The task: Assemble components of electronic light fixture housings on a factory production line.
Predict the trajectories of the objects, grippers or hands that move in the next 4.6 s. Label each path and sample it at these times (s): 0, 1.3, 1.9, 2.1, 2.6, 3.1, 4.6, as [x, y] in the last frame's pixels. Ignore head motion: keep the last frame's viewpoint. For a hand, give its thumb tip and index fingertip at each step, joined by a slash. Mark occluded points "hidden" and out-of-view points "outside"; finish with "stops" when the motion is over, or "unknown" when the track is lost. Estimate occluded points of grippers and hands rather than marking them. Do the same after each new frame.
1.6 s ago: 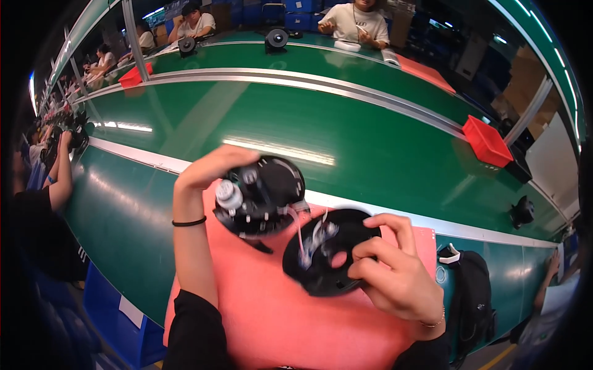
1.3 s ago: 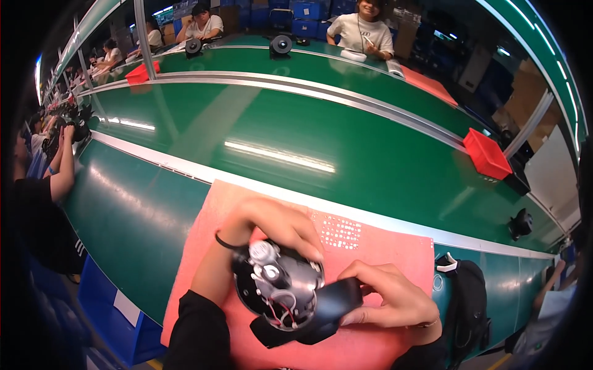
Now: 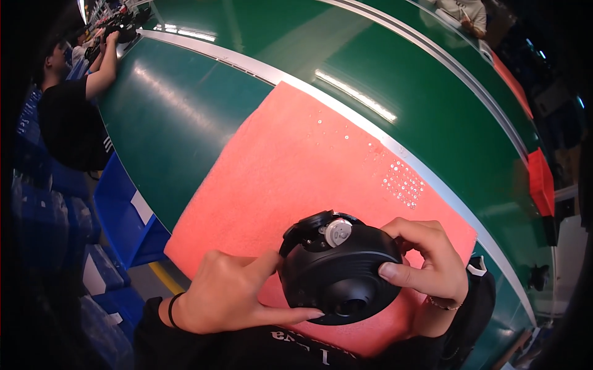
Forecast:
black lamp housing with curved stand: [320, 240] [319, 234] [318, 227] [316, 229] [316, 227] [334, 216] [364, 232]
black ribbed round cover: [341, 279] [336, 274] [332, 264] [334, 267] [331, 264] [340, 268] [409, 229]
left hand: [308, 314]/[281, 263] [303, 286]/[269, 262] [299, 264]/[261, 245] [311, 275]/[264, 247] [309, 272]/[260, 246] [322, 278]/[315, 201] [364, 269]/[359, 181]
right hand: [375, 276]/[375, 251] [362, 248]/[377, 240] [334, 298]/[346, 251] [347, 298]/[326, 277] [335, 294]/[329, 270] [344, 261]/[362, 197] [387, 285]/[393, 181]

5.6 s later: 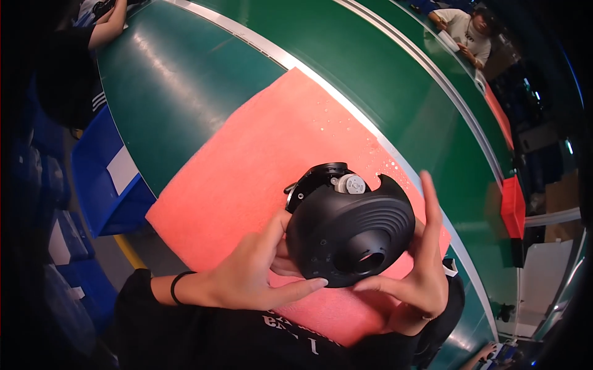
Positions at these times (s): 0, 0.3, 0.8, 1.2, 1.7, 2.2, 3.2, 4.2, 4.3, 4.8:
black lamp housing with curved stand: [329, 190] [330, 193] [326, 184] [325, 177] [327, 175] [364, 182] [451, 123] [459, 177] stops
black ribbed round cover: [354, 237] [355, 246] [337, 231] [338, 221] [336, 218] [351, 232] [417, 122] [471, 167] stops
left hand: [322, 288]/[310, 235] [318, 290]/[305, 243] [300, 250]/[269, 228] [310, 237]/[263, 216] [311, 231]/[257, 210] [328, 246]/[334, 157] [398, 81]/[406, 85] [384, 217]/[393, 204] [379, 217]/[386, 207] [380, 218]/[383, 211]
right hand: [347, 292]/[416, 175] [355, 293]/[396, 189] [375, 215]/[376, 214] [376, 185]/[380, 210] [372, 185]/[380, 211] [359, 225]/[383, 165] [420, 169]/[468, 140] [391, 166]/[394, 166] [383, 169]/[386, 171] [384, 172]/[388, 175]

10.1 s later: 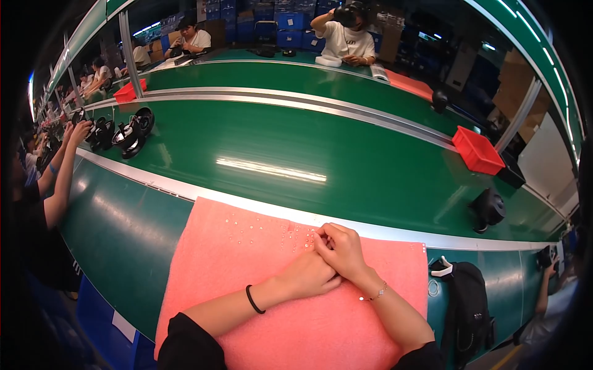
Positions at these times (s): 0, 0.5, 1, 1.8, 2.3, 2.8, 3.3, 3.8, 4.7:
left hand: [338, 275]/[336, 269] [337, 275]/[336, 269] [338, 276]/[335, 268] [332, 278]/[334, 268] [338, 281]/[344, 248] [378, 284]/[402, 261] [376, 279]/[399, 254] [366, 270]/[385, 242] [360, 267]/[375, 235]
right hand: [315, 236]/[321, 237] [314, 235]/[320, 237] [314, 236]/[320, 237] [308, 240]/[313, 236] [363, 282]/[429, 200] [378, 330]/[379, 313] [374, 315]/[382, 295] [381, 338]/[393, 301] outside

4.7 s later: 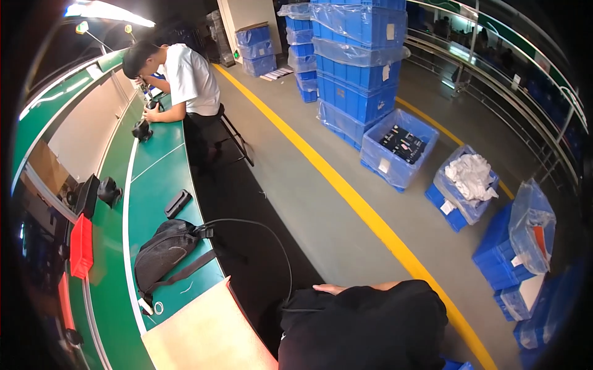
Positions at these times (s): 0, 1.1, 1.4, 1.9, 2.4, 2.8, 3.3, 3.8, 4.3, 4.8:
left hand: outside/[157, 369] [174, 357]/[156, 358] outside outside outside unknown
right hand: [320, 300]/[310, 290] [319, 289]/[319, 296] [323, 280]/[323, 283] [315, 264]/[314, 263] [194, 277]/[195, 301] unknown

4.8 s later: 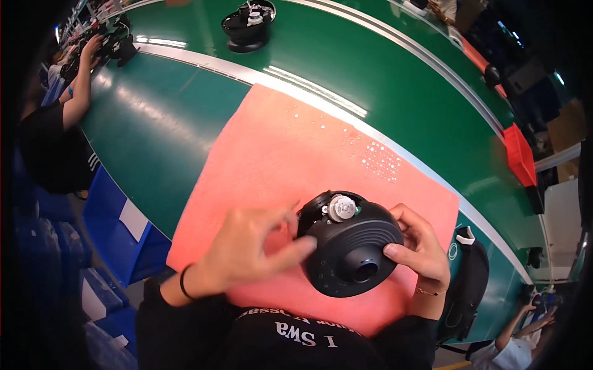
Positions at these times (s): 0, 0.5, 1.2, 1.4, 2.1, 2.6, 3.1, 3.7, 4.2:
black lamp housing with curved stand: [332, 215] [331, 212] [335, 225] [321, 213] [314, 207] [349, 228] [357, 221] [437, 144] [455, 118]
black ribbed round cover: [354, 255] [344, 244] [357, 255] [347, 248] [336, 242] [356, 256] [359, 252] [401, 182] [410, 113]
left hand: [311, 242]/[298, 217] [319, 274]/[279, 260] [332, 281]/[292, 277] [319, 282]/[288, 270] [309, 273]/[280, 262] [327, 279]/[298, 273] [345, 276]/[322, 210] [386, 211]/[381, 121] [397, 70]/[409, 72]
right hand: [382, 253]/[380, 225] [367, 208]/[381, 217] [377, 228]/[394, 223] [368, 206]/[383, 215] [354, 267]/[342, 235] [367, 278]/[352, 261] [371, 238]/[370, 201] [428, 198]/[455, 142] [426, 168]/[475, 130]

